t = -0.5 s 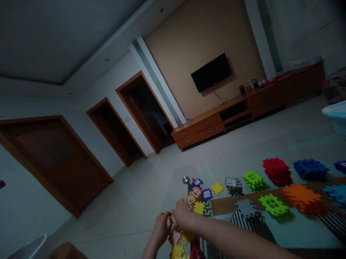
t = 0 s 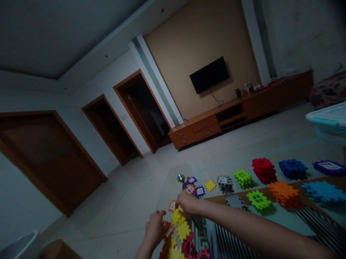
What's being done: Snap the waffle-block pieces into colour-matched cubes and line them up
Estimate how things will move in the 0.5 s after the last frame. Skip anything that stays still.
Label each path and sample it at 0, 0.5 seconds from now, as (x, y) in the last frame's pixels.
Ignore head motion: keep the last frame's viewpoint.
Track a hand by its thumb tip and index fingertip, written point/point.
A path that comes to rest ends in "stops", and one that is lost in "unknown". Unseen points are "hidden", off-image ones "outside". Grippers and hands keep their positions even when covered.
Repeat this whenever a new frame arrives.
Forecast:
left hand: (164, 228)/(167, 216) (170, 229)/(175, 215)
right hand: (183, 211)/(176, 209) (187, 221)/(181, 209)

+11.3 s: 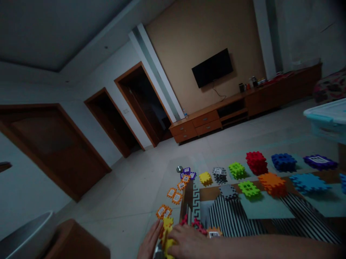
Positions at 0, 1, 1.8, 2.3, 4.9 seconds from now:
yellow waffle-block pieces: (171, 248) (194, 252) (193, 233) (202, 176) (202, 171)
yellow waffle-block pieces: (167, 227) (170, 225) (171, 223) (179, 212) hidden
left hand: outside/(163, 225) (170, 230)/(170, 221) (170, 233)/(171, 213) (178, 217)/(179, 203) unknown
right hand: outside/(174, 252) outside (199, 240)/(191, 223) (205, 182)/(198, 174) (202, 210)/(203, 207)

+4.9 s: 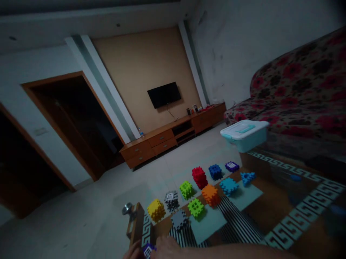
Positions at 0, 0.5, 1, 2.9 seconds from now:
purple window piece: hidden outside (172, 235) (231, 163)
purple window piece: hidden (150, 246) hidden (209, 193)
right hand: outside outside/(169, 253) (170, 230)/(165, 228) (232, 166)/(225, 161)

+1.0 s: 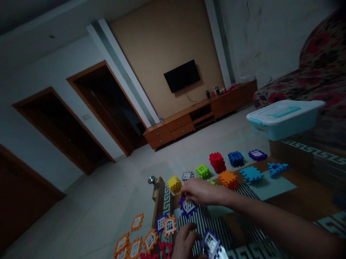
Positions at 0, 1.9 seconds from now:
purple window piece: (188, 206) (258, 149)
right hand: (186, 201)/(181, 199) (255, 153)/(247, 147)

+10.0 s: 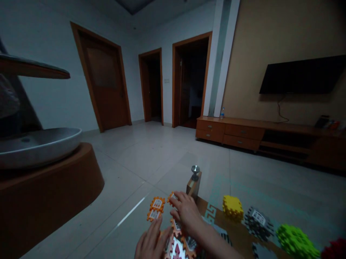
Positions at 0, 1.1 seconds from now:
orange window piece: (176, 226) outside
orange window piece: (173, 199) (202, 226)
left hand: (164, 247)/(165, 220) (202, 230)/(206, 224)
right hand: (174, 213)/(170, 201) outside

